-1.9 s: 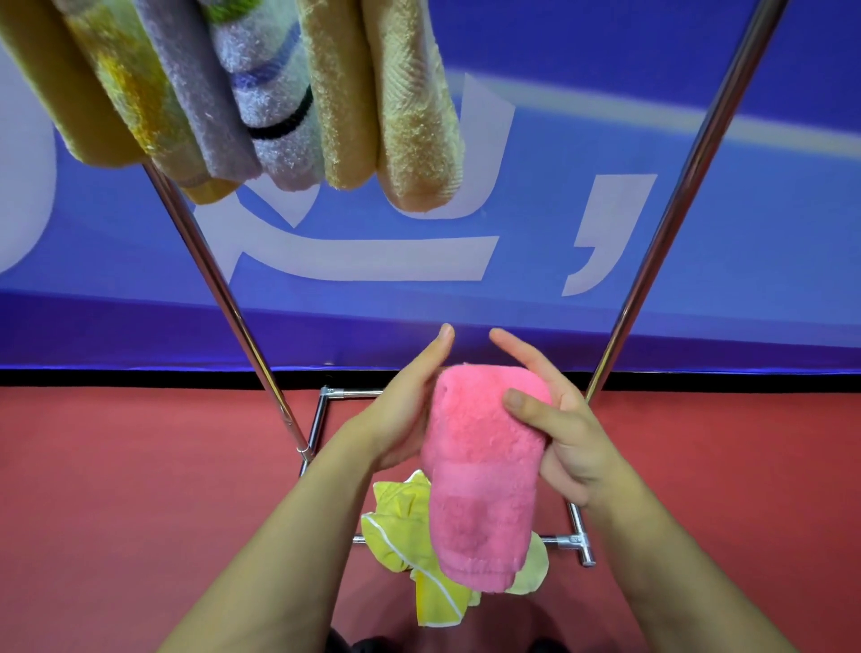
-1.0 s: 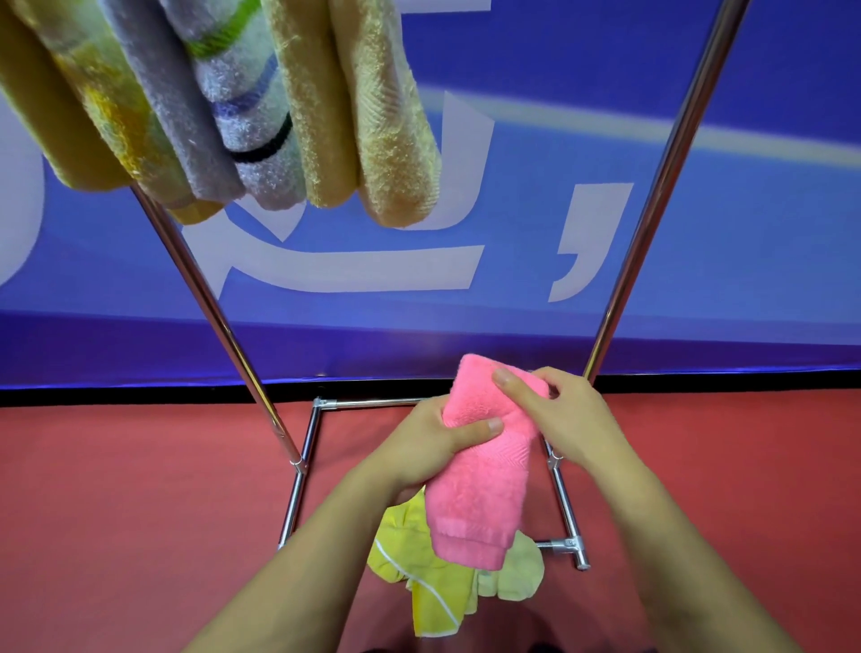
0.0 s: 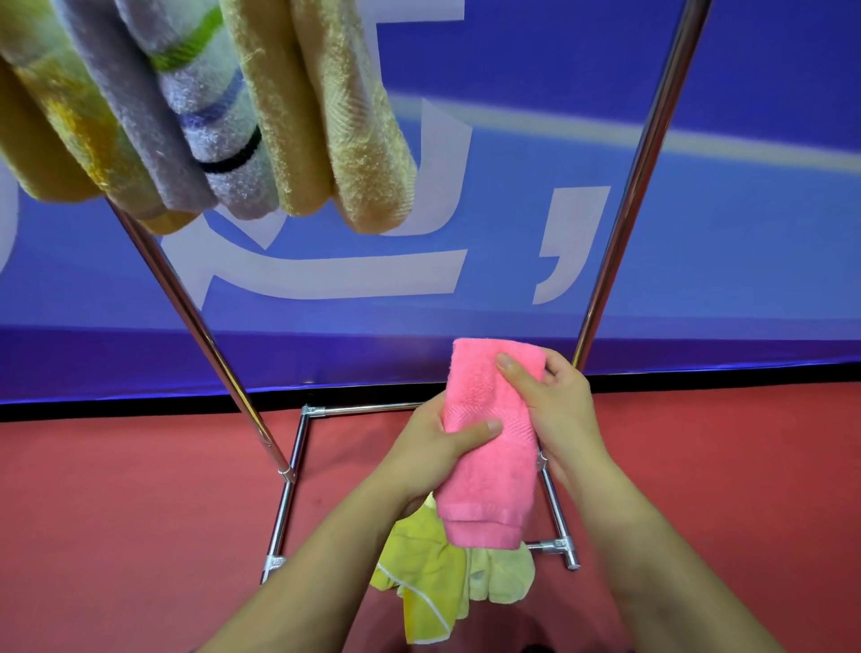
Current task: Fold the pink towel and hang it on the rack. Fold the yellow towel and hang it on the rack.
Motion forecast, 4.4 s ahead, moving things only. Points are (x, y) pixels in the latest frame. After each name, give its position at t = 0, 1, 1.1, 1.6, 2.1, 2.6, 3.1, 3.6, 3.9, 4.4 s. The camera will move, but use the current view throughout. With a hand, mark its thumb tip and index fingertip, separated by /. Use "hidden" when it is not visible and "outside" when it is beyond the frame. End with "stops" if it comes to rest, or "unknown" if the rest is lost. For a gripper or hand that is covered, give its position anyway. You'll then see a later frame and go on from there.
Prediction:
pink towel: (490, 444) (503, 252) (504, 183) outside (436, 68) (442, 108) stops
yellow towel with patterned border: (422, 568) (422, 568) (422, 568) (422, 568) (422, 568) (422, 568) (422, 568) (415, 534) (413, 518) (401, 439)
left hand: (496, 425)/(494, 399) (454, 229)/(465, 214) (436, 137)/(448, 124) outside (408, 31)/(423, 36) (436, 335)/(418, 307) (404, 510)/(395, 506) (389, 540)/(379, 557) (382, 480)/(386, 494) (357, 365)/(392, 378)
right hand: (497, 362)/(510, 352) (554, 219)/(534, 188) (580, 128)/(555, 92) outside (472, 40)/(450, 30) (486, 343)/(496, 312) (469, 541)/(468, 520) (448, 550)/(448, 527) (453, 518)/(454, 495) (473, 426)/(484, 399)

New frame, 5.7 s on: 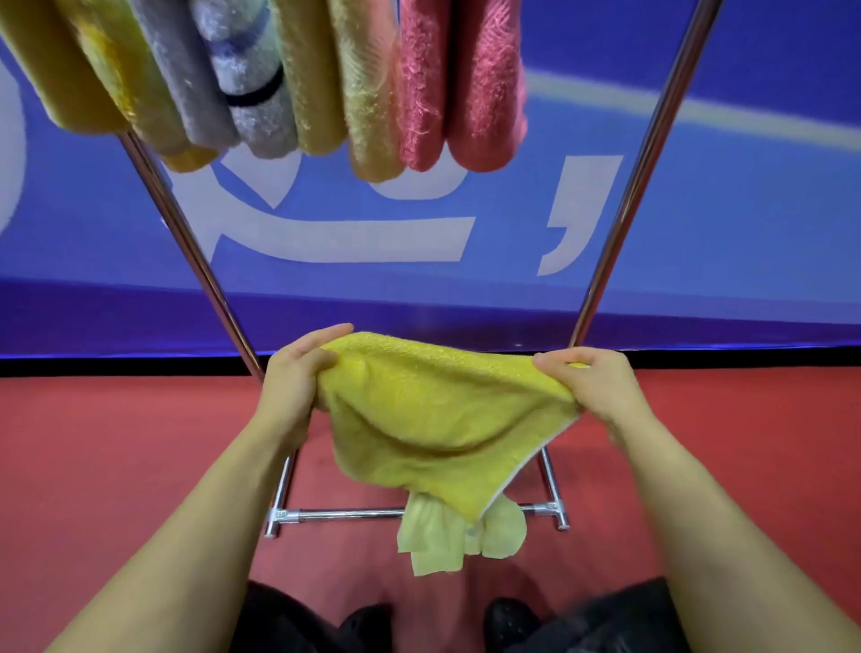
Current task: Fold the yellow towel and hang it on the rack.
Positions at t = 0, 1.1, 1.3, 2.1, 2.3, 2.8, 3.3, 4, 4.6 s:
yellow towel with patterned border: (441, 415) (438, 420) (435, 417) (453, 405) (452, 407) (451, 389) (446, 413) (456, 388) (458, 411)
left hand: (335, 358)/(354, 330) (338, 356)/(328, 336) (340, 356)/(326, 334) (337, 347)/(337, 348) (334, 340)/(331, 344) (317, 329)/(321, 330) (322, 339)/(323, 351) (429, 320)/(436, 320) (429, 301)/(462, 314)
right hand: (534, 359)/(541, 361) (537, 407)/(542, 389) (538, 405)/(544, 407) (577, 344)/(586, 355) (591, 337)/(586, 343) (586, 327)/(587, 333) (568, 340)/(573, 347) (469, 319)/(463, 324) (453, 320)/(453, 311)

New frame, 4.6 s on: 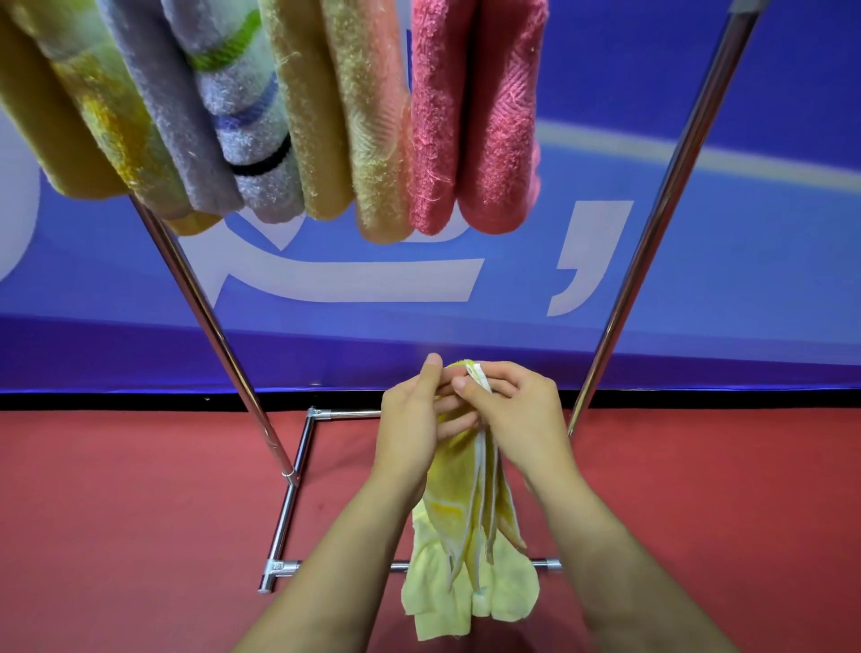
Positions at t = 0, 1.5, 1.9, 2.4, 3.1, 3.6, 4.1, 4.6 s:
yellow towel with patterned border: (468, 485) (479, 439) (480, 445) (516, 452) (488, 461) (454, 487) (459, 485) (467, 462)
left hand: (437, 360)/(472, 372) (450, 397)/(435, 407) (441, 388)/(444, 388) (477, 455)/(492, 419) (464, 445)/(450, 395) (461, 431)/(434, 391) (438, 441)/(421, 388) (453, 398)/(432, 390)
right hand: (462, 379)/(463, 370) (553, 357)/(539, 358) (557, 354)/(543, 355) (559, 364)/(545, 366) (503, 380)/(493, 387) (461, 419)/(455, 421) (444, 447)/(454, 414) (477, 390)/(480, 390)

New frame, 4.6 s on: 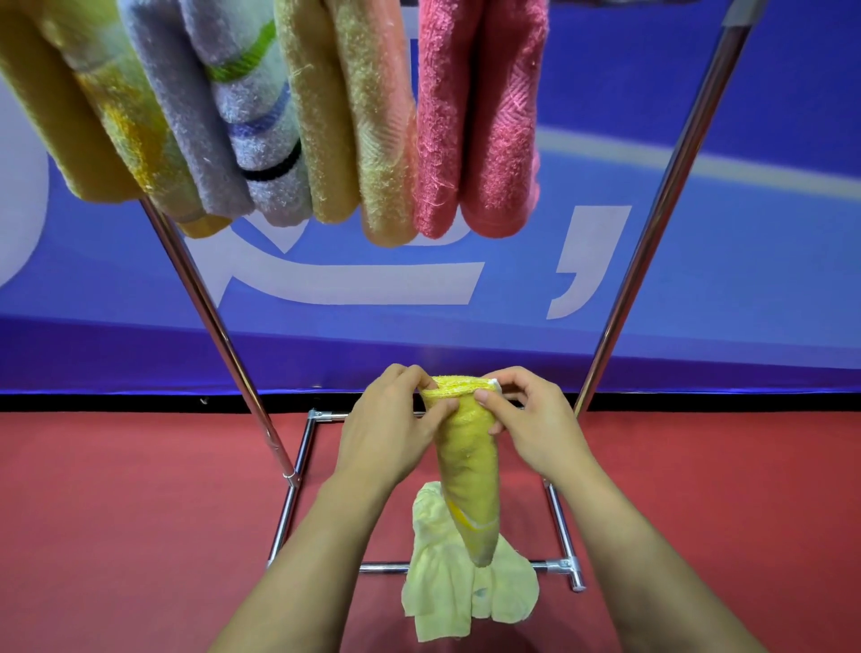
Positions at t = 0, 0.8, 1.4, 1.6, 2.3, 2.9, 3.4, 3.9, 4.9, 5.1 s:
yellow towel with patterned border: (468, 460) (457, 452) (460, 455) (455, 461) (430, 428) (440, 433) (432, 479) (457, 506) (480, 457) (481, 461)
left hand: (454, 398)/(434, 390) (470, 379)/(477, 367) (478, 384)/(485, 370) (471, 365)/(475, 353) (438, 323)/(439, 316) (447, 333)/(451, 330) (389, 349)/(390, 357) (430, 367)/(440, 369) (491, 412)/(493, 406) (492, 417)/(493, 417)
right hand: (478, 391)/(481, 390) (479, 366)/(476, 351) (447, 424)/(448, 398) (441, 427)/(446, 414) (420, 531)/(419, 508) (422, 481)/(425, 460) (426, 445)/(439, 372) (468, 411)/(445, 390) (487, 371)/(494, 335) (487, 369)/(499, 351)

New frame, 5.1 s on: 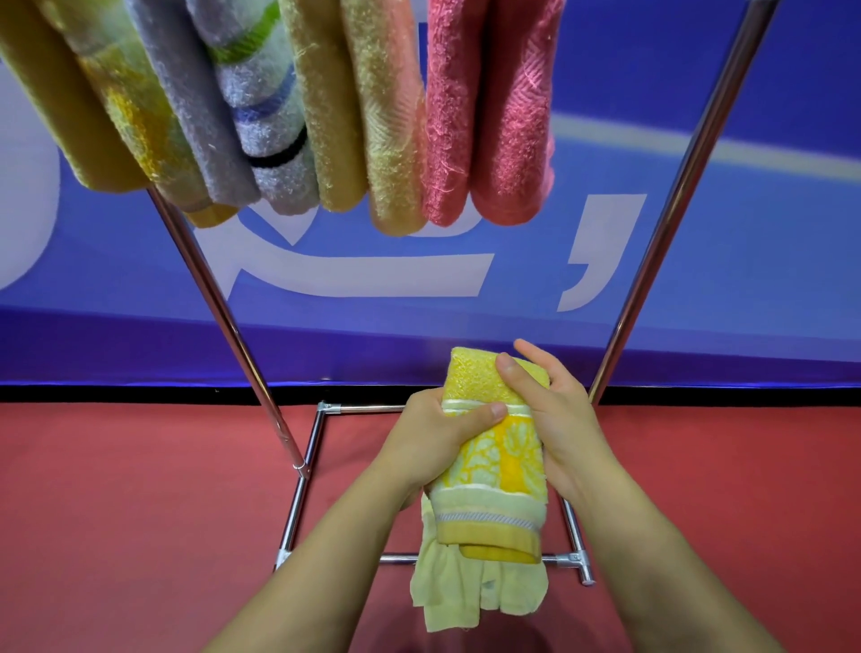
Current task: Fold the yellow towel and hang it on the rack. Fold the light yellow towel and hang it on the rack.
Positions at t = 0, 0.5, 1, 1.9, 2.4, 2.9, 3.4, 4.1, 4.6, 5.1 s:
yellow towel with patterned border: (491, 454) (482, 475) (498, 464) (475, 389) (573, 282) (600, 27) (550, 104) (570, 115) stops
light yellow towel: (474, 587) (474, 587) (474, 587) (474, 587) (474, 587) (474, 587) (474, 587) (474, 587) (474, 587) (471, 489)
left hand: (502, 410)/(503, 409) (509, 430)/(514, 419) (523, 491)/(541, 416) (492, 381)/(503, 358) (583, 243)/(607, 285) outside outside (480, 399)/(469, 381) (439, 532)/(417, 526) (434, 541)/(426, 554)
right hand: (498, 361)/(509, 342) (492, 389)/(496, 386) (503, 370)/(510, 372) (497, 375)/(482, 389) (695, 258)/(664, 251) outside (692, 20)/outside (541, 427)/(548, 394) (500, 548)/(506, 525) (505, 539)/(513, 541)

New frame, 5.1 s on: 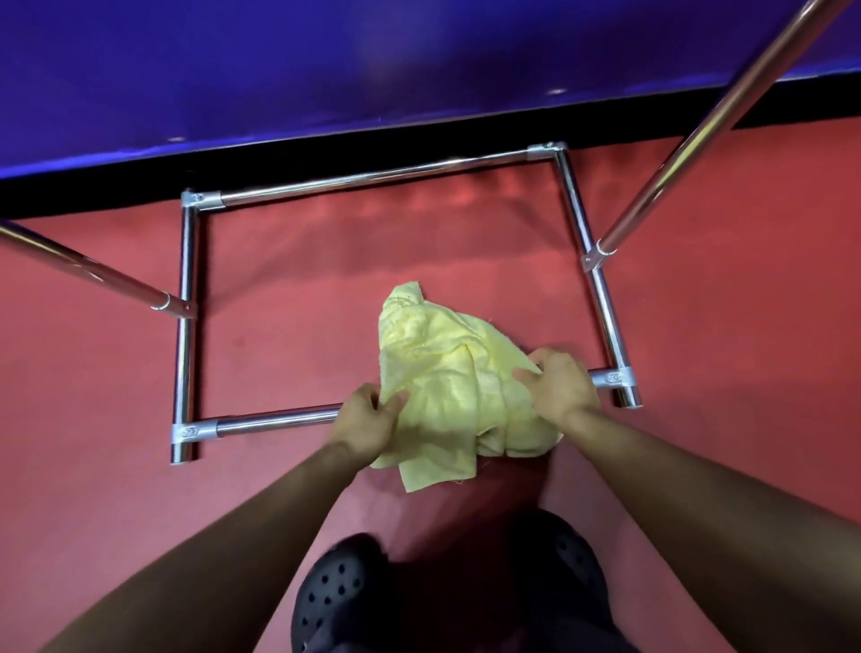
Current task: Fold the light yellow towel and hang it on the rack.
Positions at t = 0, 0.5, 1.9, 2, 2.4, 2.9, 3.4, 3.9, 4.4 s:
left hand: (403, 389)/(393, 408) (421, 497)/(347, 294) unknown
right hand: (514, 369)/(524, 368) (490, 345)/(445, 223) unknown

